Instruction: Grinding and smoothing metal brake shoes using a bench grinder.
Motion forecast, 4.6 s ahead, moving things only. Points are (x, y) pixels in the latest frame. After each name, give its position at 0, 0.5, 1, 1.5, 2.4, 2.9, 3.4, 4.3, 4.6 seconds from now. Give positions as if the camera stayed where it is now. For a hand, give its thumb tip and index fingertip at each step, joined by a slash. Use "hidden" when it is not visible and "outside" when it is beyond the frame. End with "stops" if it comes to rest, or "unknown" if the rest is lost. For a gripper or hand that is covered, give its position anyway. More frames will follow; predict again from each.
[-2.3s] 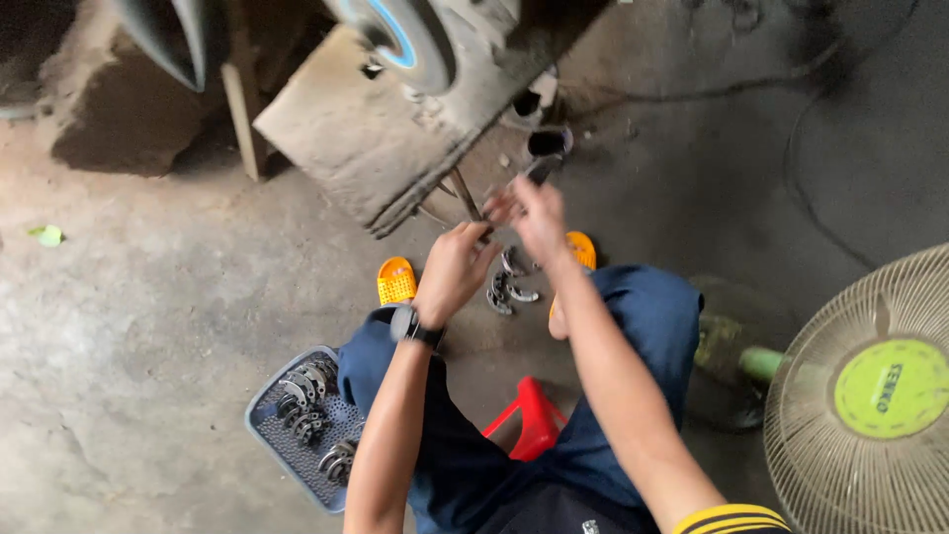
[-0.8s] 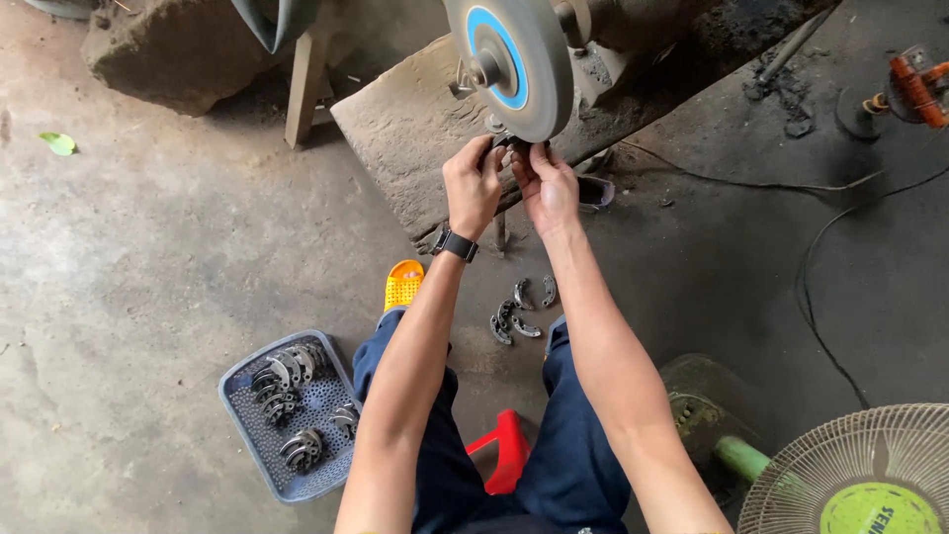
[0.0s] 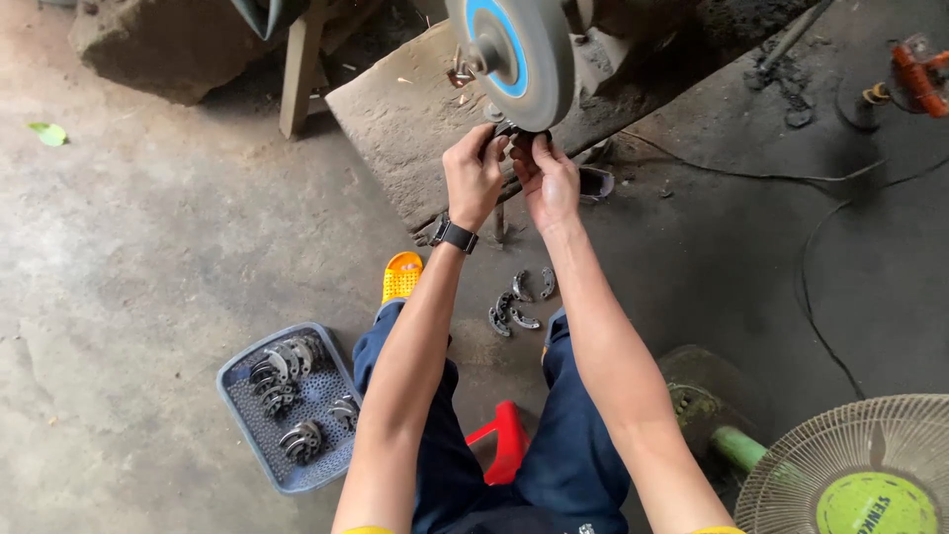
curved metal brake shoe: (515, 132) (497, 135) (503, 134) (482, 136) (503, 139) (508, 141) (497, 136) (490, 135) (488, 134)
left hand: (500, 134)/(502, 133) (485, 143)/(486, 147) (490, 140)/(492, 144) (464, 153)/(464, 148) (495, 150)/(493, 143) (493, 161)/(490, 155) (485, 165)/(489, 173) (475, 165)/(481, 162) (473, 164)/(477, 159)
right hand: (539, 135)/(534, 134) (520, 132)/(516, 132) (530, 130)/(524, 130) (501, 134)/(495, 135) (529, 127)/(522, 132) (527, 138)/(523, 140) (515, 130)/(510, 140) (506, 131)/(503, 139) (507, 133)/(503, 138)

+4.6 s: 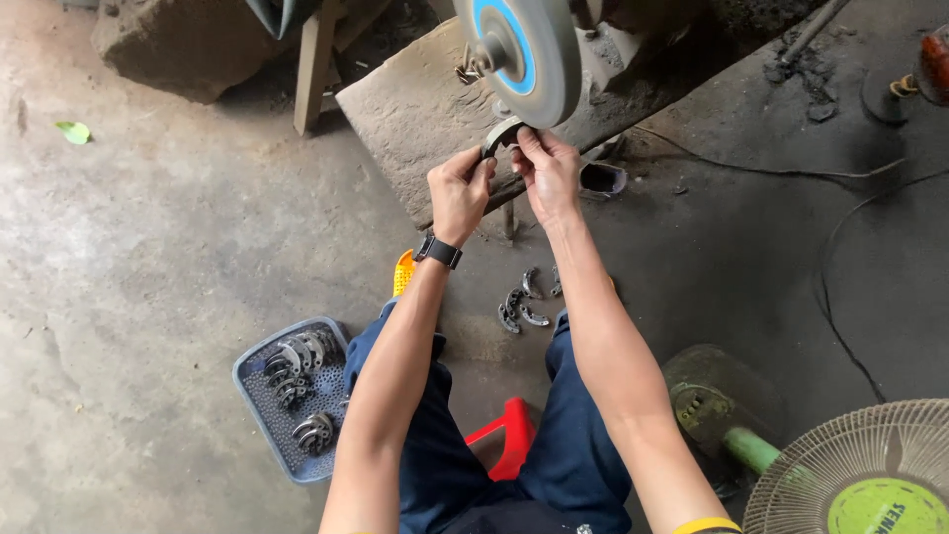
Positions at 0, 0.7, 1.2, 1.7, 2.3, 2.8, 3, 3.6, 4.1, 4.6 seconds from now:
curved metal brake shoe: (503, 131) (524, 150) (562, 138) (520, 145) (539, 134) (522, 146) (522, 167) (271, 401) (299, 470) (305, 445)
left hand: (487, 160)/(491, 155) (502, 166)/(503, 153) (530, 140)/(534, 148) (509, 172)/(517, 179) (518, 141)/(516, 131) (500, 162)/(495, 151) (496, 181)/(493, 169) (322, 398)/(325, 405) (319, 461)/(328, 476) (322, 445)/(319, 452)
right hand: (523, 129)/(518, 135) (541, 148)/(538, 142) (573, 139)/(565, 144) (536, 133)/(530, 137) (561, 138)/(558, 136) (542, 135)/(538, 134) (533, 147)/(527, 151) (546, 259)/(544, 250) (558, 266)/(555, 257) (556, 263)/(556, 255)

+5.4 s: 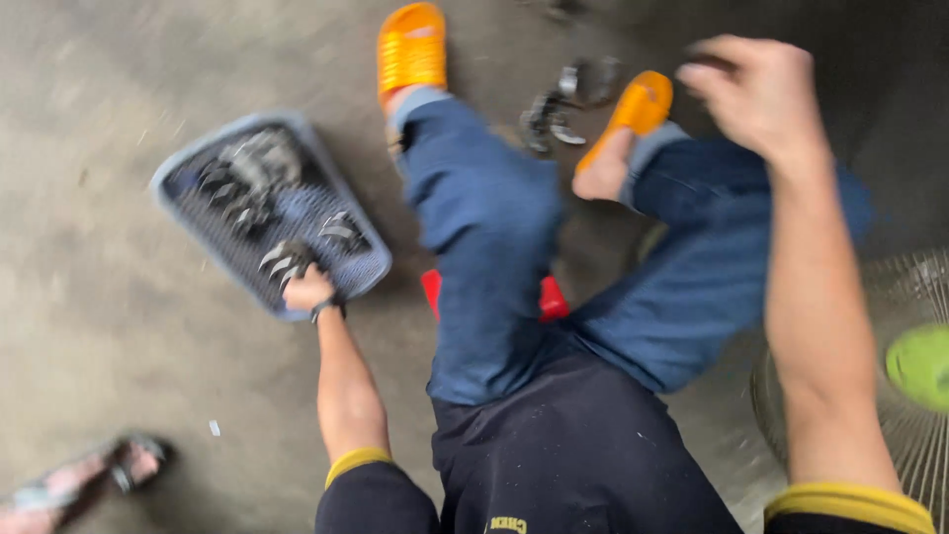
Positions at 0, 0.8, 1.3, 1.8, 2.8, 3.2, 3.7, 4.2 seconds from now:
curved metal brake shoe: (292, 271) hidden hidden hidden (400, 342) stops
curved metal brake shoe with pale lining: (565, 132) (574, 121) (554, 158) outside outside outside outside outside
left hand: (314, 268)/(314, 274) (368, 287)/(357, 284) (503, 144)/(507, 128) (834, 10)/outside outside outside outside outside
right hand: (685, 71)/(687, 55) (618, 119)/(615, 121) (597, 153)/(594, 162) outside outside outside outside outside

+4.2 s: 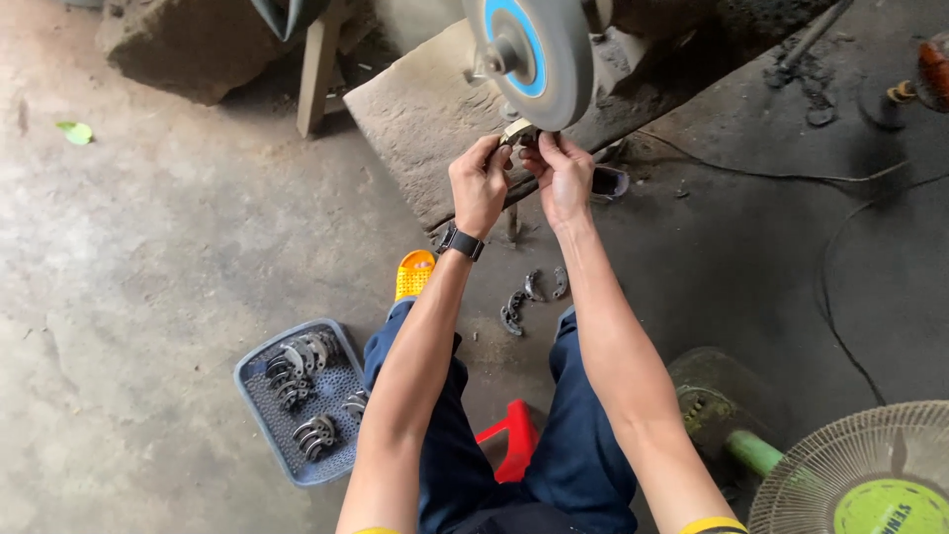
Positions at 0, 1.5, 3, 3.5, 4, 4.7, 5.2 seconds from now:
curved metal brake shoe with pale lining: (519, 132) (506, 134) (511, 137) (517, 141) (548, 138) (530, 131) (519, 139)
left hand: (503, 143)/(511, 146) (489, 163)/(494, 153) (493, 166)/(497, 160) (494, 161)/(495, 151) (525, 140)/(529, 135) (513, 130)/(519, 129) (497, 154)/(496, 146)
right hand: (542, 133)/(536, 132) (522, 134)/(515, 136) (528, 136)/(517, 137) (531, 142)/(525, 140) (568, 139)/(561, 139) (551, 135)/(544, 137) (535, 146)/(532, 143)

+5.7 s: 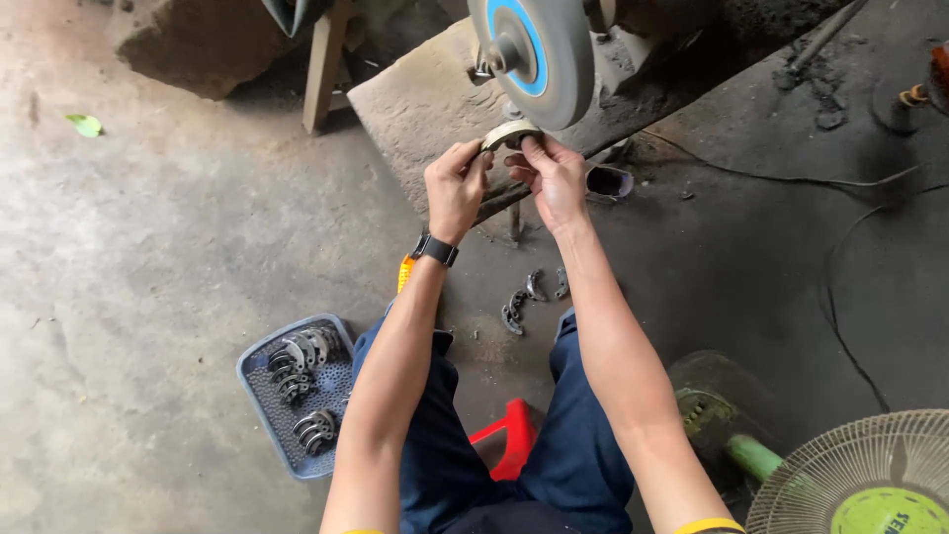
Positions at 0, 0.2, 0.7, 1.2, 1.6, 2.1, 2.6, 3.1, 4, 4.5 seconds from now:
curved metal brake shoe with pale lining: (510, 132) (522, 137) (546, 136) (512, 143) (546, 141) (529, 139) (524, 143) (521, 136) (518, 165) (386, 380)
left hand: (486, 151)/(488, 146) (498, 152)/(502, 145) (523, 144)/(529, 150) (504, 175)/(508, 168) (513, 149)/(522, 140) (506, 158)/(509, 150) (503, 164)/(506, 167) (507, 156)/(512, 157) (501, 191)/(509, 198) (402, 398)/(412, 391)
right hand: (525, 136)/(521, 136) (540, 144)/(531, 143) (569, 138)/(557, 143) (533, 136)/(523, 141) (563, 145)/(557, 143) (552, 137)/(545, 137) (547, 146)/(540, 148) (550, 131)/(543, 132) (532, 153)/(528, 151) (550, 237)/(545, 235)

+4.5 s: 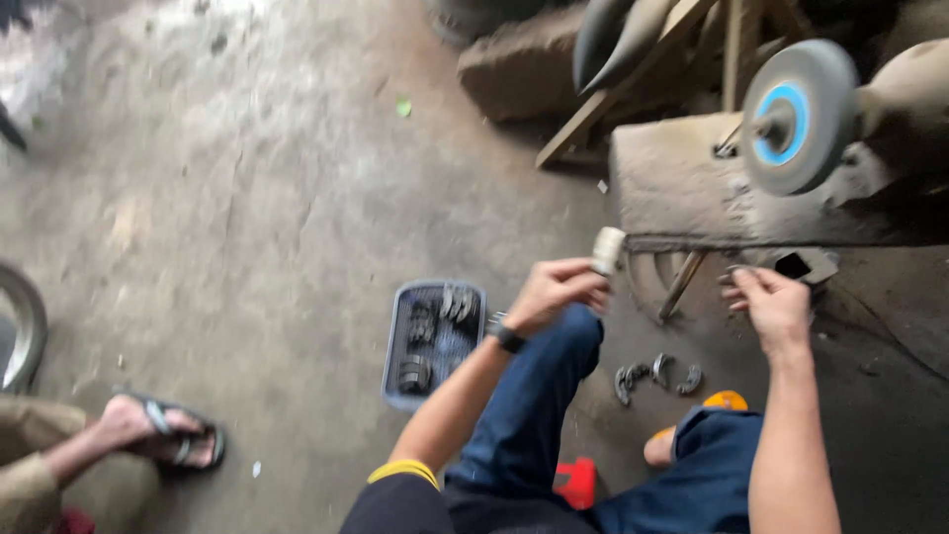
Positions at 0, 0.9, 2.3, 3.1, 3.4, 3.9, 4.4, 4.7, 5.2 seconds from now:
curved metal brake shoe with pale lining: (607, 255) (390, 393) (415, 330) (445, 279) (455, 274) hidden hidden hidden hidden
dark curved metal brake shoe: (636, 374) (636, 374) (636, 374) (636, 374) (636, 374) (636, 374) (636, 374) (640, 372) (672, 347)
left hand: (603, 280)/(607, 284) (399, 409)/(398, 410) (421, 346)/(419, 342) (456, 286)/(454, 291) (474, 288)/(465, 304) (660, 259)/(668, 260) (722, 340)/(729, 320) (716, 340)/(721, 320) (691, 333)/(696, 316)
right hand: (736, 273)/(731, 272) (750, 337)/(749, 336) (769, 367)/(767, 364) (751, 357)/(747, 355) (745, 344)/(744, 344) (698, 328)/(711, 332) (678, 366)/(688, 363) (648, 364)/(657, 374) (676, 339)/(676, 341)

